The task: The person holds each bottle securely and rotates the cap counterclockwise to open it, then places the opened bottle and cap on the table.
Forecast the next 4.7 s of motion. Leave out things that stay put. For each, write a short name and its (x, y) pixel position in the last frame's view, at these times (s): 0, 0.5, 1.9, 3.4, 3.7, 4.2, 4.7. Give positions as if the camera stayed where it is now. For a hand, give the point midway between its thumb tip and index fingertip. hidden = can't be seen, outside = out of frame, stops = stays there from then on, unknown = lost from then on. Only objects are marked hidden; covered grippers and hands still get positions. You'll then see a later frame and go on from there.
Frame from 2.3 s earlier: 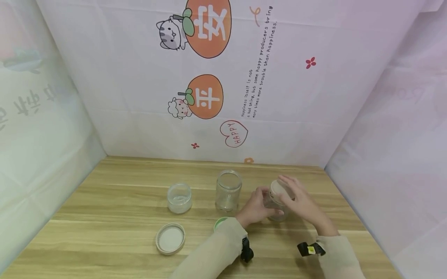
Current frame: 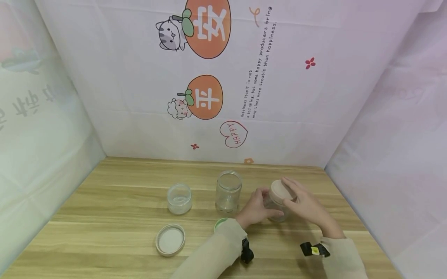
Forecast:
beige screw-on jar lid: (280, 191) (280, 191) (281, 192) (283, 189) (290, 191) (293, 198) (295, 212)
right hand: (287, 188) (282, 187) (283, 189) (289, 183) (291, 186) (292, 197) (296, 208)

